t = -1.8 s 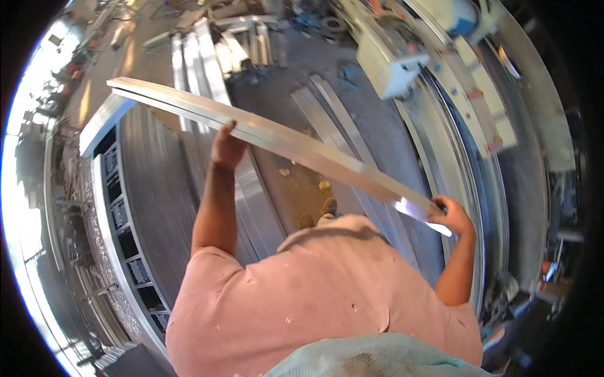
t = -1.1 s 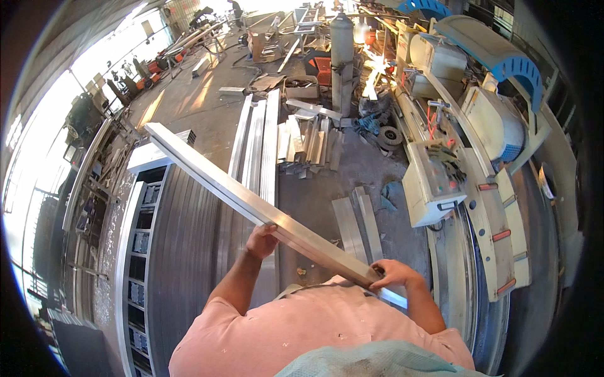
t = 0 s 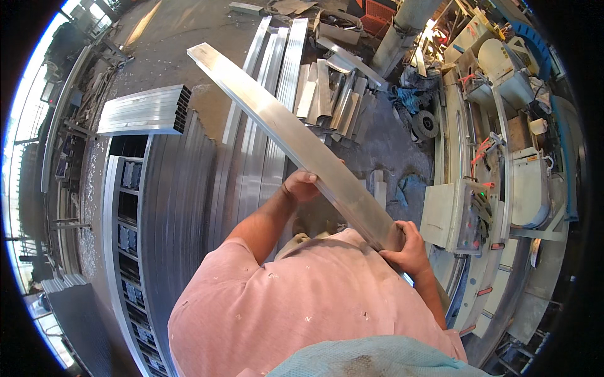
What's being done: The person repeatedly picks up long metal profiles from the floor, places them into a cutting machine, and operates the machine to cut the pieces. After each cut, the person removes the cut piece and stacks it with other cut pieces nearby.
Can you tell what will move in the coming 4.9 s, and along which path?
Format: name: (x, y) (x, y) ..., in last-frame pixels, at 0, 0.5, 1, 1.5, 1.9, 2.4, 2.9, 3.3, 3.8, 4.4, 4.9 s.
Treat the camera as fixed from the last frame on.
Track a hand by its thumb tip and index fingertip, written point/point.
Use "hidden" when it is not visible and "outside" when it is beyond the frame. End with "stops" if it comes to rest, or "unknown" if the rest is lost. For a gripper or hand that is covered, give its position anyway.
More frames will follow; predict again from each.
long aluminium profile: (297, 139) (304, 111) (324, 99) (341, 97) (293, 76) (287, 68) (374, 60) (465, 119) (485, 149) (490, 131) (491, 122)
long aluminium profile: (289, 152) (297, 124) (318, 110) (332, 110) (284, 88) (275, 79) (296, 72) (283, 55) (286, 42) (296, 24) (292, 24)
left hand: (314, 177)/(339, 162) (256, 100)/(276, 94) (241, 81)/(261, 71) (225, 65)/(244, 55) (229, 61)/(249, 52) (257, 58)/(281, 50) (284, 52)/(297, 53) (272, 37)/(280, 36) (281, 26)/(284, 26) (304, 20)/(300, 22) (303, 35)/(301, 35)
right hand: (383, 254)/(398, 225) (426, 226)/(432, 195) (451, 194)/(456, 166) (432, 166)/(448, 155) (405, 158)/(425, 132) (379, 163)/(394, 138) (411, 203)/(436, 189) (431, 237)/(452, 240) (451, 225)/(468, 232) (481, 172)/(496, 181) (484, 163)/(497, 171)

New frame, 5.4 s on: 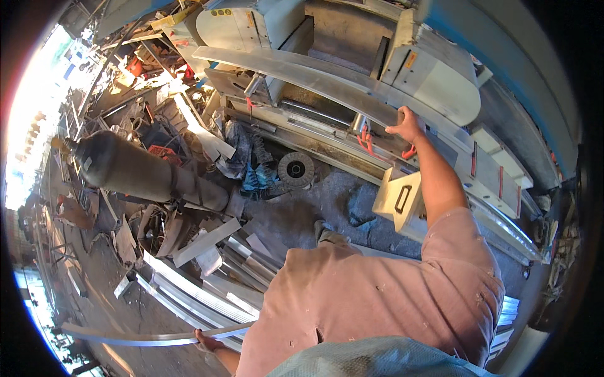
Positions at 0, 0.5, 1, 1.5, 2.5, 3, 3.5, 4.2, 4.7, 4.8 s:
long aluminium profile: (340, 92) (327, 70) (324, 68) (331, 71) (336, 70) (337, 68) (337, 69) (324, 65) (320, 67) (319, 67)
long aluminium profile: (175, 338) (170, 316) (161, 305) (149, 286) hidden hidden (150, 273) (158, 280) (170, 286) (173, 289)
left hand: (195, 328)/(193, 326) (192, 308)/(188, 308) (187, 299)/(184, 299) (177, 286)/(175, 285) unknown
right hand: (386, 129)/(397, 111) (378, 104)/(385, 89) (376, 98)/(385, 82) (375, 99)/(386, 87) (329, 79)/(334, 71) (329, 79)/(334, 71) (329, 79)/(334, 73) (327, 84)/(333, 66) stops

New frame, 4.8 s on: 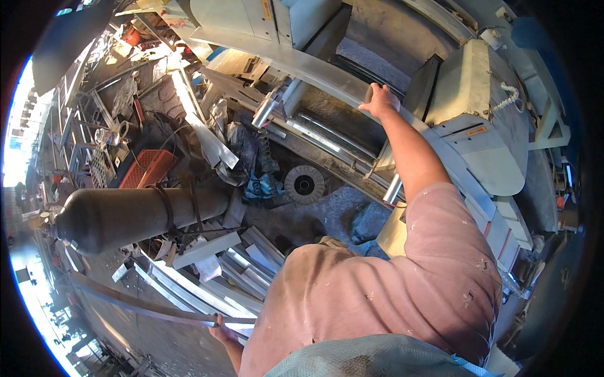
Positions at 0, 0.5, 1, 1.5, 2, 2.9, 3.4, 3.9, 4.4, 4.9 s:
long aluminium profile: (357, 93) (329, 88) (356, 98) (406, 121) (296, 271) stops
long aluminium profile: (179, 317) (185, 318) (173, 314) (162, 301) (163, 318) (209, 322) (224, 310) (213, 312) (209, 317) (234, 300)
left hand: (219, 315)/(210, 312) (224, 315)/(215, 313) (214, 313)/(210, 311) (202, 306)/(199, 303) (197, 314)/(195, 310) outside/(168, 363) (188, 351)/(181, 335) (191, 330)/(186, 318) (188, 327)/(185, 318) (179, 312)/(180, 306)
right hand: (360, 106)/(373, 85) (364, 111)/(375, 88) (355, 108)/(369, 80) (370, 108)/(373, 112) (352, 137)/(351, 143) (304, 207)/(310, 205) (317, 198)/(314, 201) (269, 273)/(242, 249) (279, 293)/(250, 282) (380, 272)/(357, 253)

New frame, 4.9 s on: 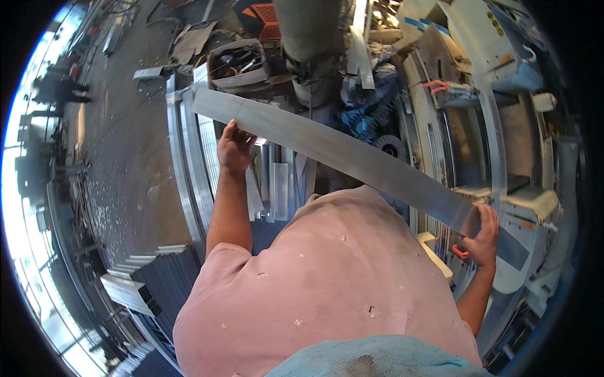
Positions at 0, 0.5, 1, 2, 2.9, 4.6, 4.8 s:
long aluminium profile: (354, 157) (412, 195) (435, 202) (434, 169) (448, 182) (455, 233) (455, 233)
left hand: (230, 124)/(240, 120) (324, 134)/(329, 129) (355, 111)/(361, 111) (389, 81)/(404, 74) (403, 91)/(417, 80) (387, 97)/(416, 85) (378, 97)/(401, 83)
right hand: (469, 235)/(478, 206) (481, 297)/(496, 277) (470, 324)/(488, 306) (441, 338)/(456, 312) (469, 328)/(483, 337) outside outside

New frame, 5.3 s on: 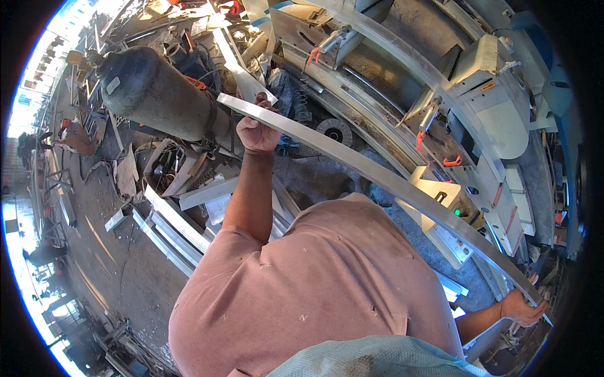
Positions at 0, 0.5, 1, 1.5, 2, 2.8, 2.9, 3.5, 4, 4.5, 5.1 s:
long aluminium profile: (392, 182) (402, 176) (399, 148) (407, 146) (421, 86) (410, 68) (413, 65) (416, 68) (419, 68) (421, 67) (439, 90)
left hand: (253, 124)/(259, 95) (247, 125)/(257, 90) (317, 104)/(328, 102) (313, 92)/(320, 89) (300, 144)/(301, 146) (283, 215)/(277, 216) (282, 215)/(277, 216) (284, 221)/(278, 220) (281, 226)/(275, 225) (297, 236)/(293, 234) (296, 217)/(291, 216)
right hand: (540, 273)/(546, 298) (538, 269)/(549, 271) (474, 214)/(480, 213) (452, 197)/(469, 169) (461, 151)/(475, 137) (450, 112)/(461, 99) (449, 111)/(461, 99) (458, 122)/(472, 115) (461, 122)/(472, 118) (443, 143)/(452, 132) (452, 123)/(461, 107)

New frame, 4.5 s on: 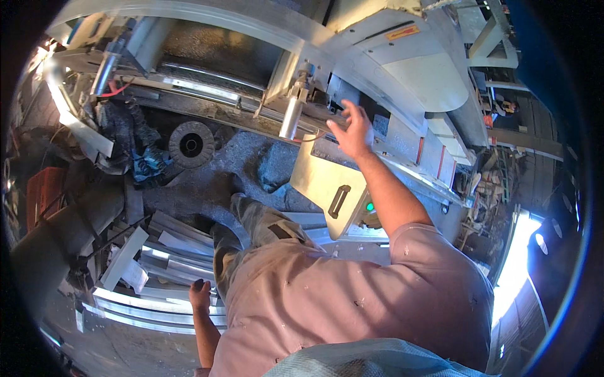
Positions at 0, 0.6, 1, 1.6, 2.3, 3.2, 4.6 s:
long aluminium profile: (274, 19) (310, 45) (320, 46) (323, 47) (323, 44) (260, 15) (249, 7)
left hand: (207, 283)/(203, 280) (194, 270)/(190, 266) (191, 257)/(187, 254) (189, 254)/(185, 251) (196, 255)/(190, 251) (212, 278)/(205, 276) (192, 282)/(190, 282)
right hand: (330, 124)/(343, 104) (340, 93)/(353, 65) (335, 95)/(346, 64) (335, 99)/(348, 66) (332, 89)/(350, 60) (269, 25)/outside (297, 245)/(303, 229)

